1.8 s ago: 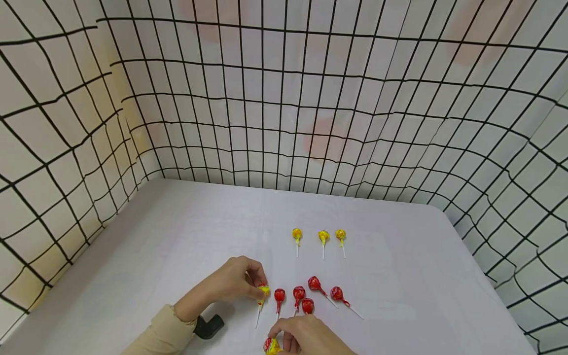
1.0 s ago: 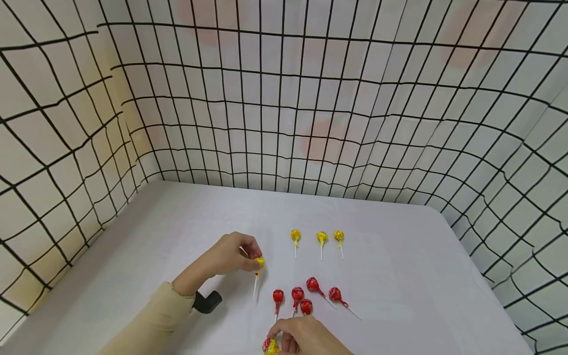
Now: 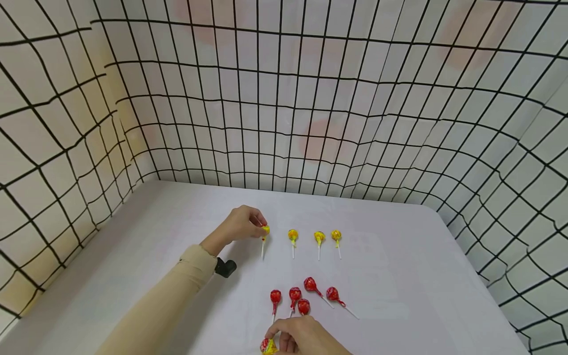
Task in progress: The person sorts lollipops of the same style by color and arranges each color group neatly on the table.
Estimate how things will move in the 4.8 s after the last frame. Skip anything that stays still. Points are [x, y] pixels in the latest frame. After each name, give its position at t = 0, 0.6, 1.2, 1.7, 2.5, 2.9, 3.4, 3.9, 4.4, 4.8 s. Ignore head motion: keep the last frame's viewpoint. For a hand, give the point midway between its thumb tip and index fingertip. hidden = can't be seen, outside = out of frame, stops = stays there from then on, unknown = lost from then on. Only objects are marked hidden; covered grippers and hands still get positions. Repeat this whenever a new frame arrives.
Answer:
left hand: [270, 230] [272, 230] [272, 230] [272, 229] [269, 229] [271, 233] [277, 253] [282, 281] [284, 291] [284, 295]

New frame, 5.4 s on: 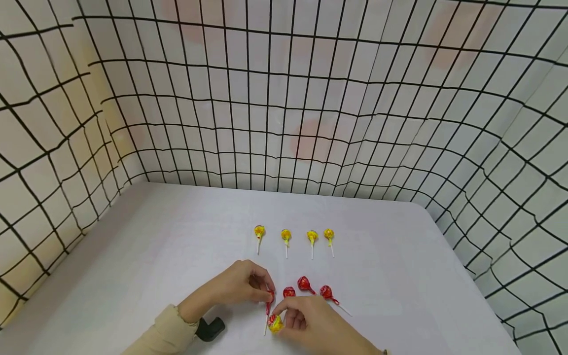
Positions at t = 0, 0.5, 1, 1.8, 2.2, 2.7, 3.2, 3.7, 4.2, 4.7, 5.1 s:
yellow lollipop: [275, 323] [304, 277] [340, 241] [348, 234] stops
right hand: [281, 325] [309, 278] [344, 243] [351, 235] [350, 235] [352, 234] [355, 232] [359, 234] [352, 251] [334, 279] [328, 291]

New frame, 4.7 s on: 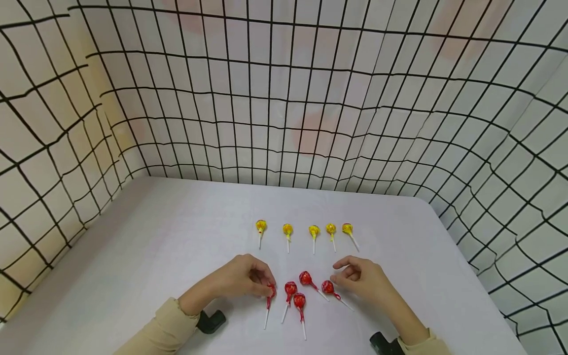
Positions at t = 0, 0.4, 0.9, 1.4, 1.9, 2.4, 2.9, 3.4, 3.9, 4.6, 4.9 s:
red lollipop: [270, 293] [270, 293] [271, 292] [268, 281] [264, 233] [263, 204] [264, 196] [265, 201] stops
right hand: [336, 274] [329, 286] stops

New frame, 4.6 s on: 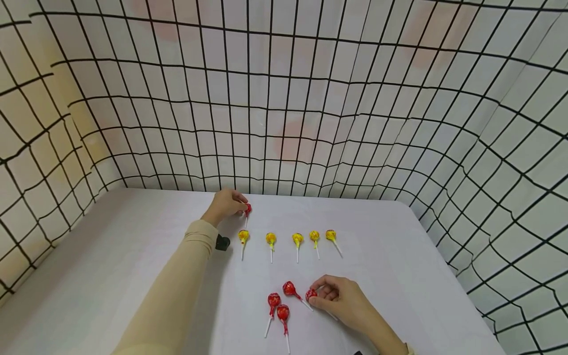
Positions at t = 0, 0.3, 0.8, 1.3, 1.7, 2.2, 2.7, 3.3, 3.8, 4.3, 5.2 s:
red lollipop: [311, 296] [311, 296] [311, 296] [311, 295] [311, 295] [311, 295] [311, 295] [311, 295] [312, 295] [312, 279] [290, 219]
left hand: [251, 206] [250, 205] [249, 204] [264, 210] [273, 241] [279, 288] [280, 300] [281, 300] [279, 301] stops
right hand: [314, 295] [314, 294] [313, 295] [313, 294] [313, 295] [313, 295] [313, 295] [314, 294] [314, 293] [315, 278] [294, 218]

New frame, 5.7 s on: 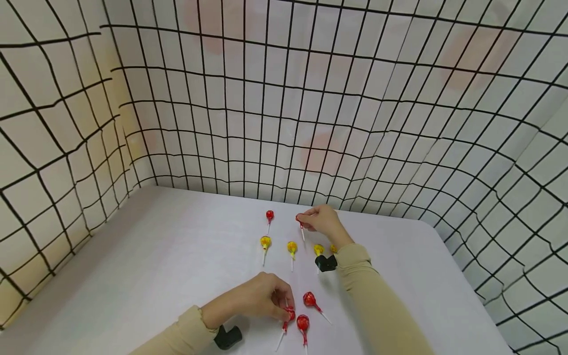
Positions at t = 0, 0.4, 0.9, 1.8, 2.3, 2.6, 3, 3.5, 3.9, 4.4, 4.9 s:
right hand: [304, 217] [299, 218] [299, 218] [299, 218] [303, 216] [305, 220] [310, 237] [316, 260] [318, 284] [317, 299] [314, 301]

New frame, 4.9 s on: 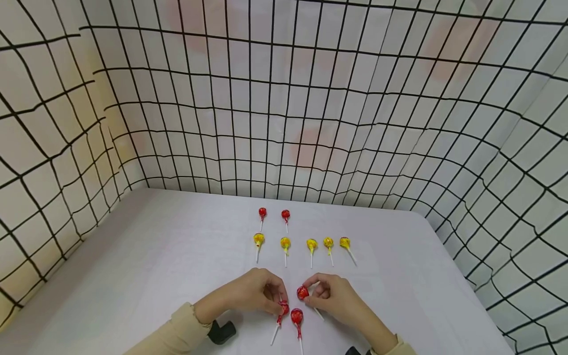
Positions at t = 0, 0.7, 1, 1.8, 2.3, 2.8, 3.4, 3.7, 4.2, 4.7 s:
red lollipop: [283, 310] [283, 288] [289, 257] [304, 217] [310, 212] [311, 215] stops
left hand: [289, 306] [288, 284] [293, 255] [309, 216] [316, 211] [315, 213] [315, 217] [315, 217] [315, 216] [317, 212]

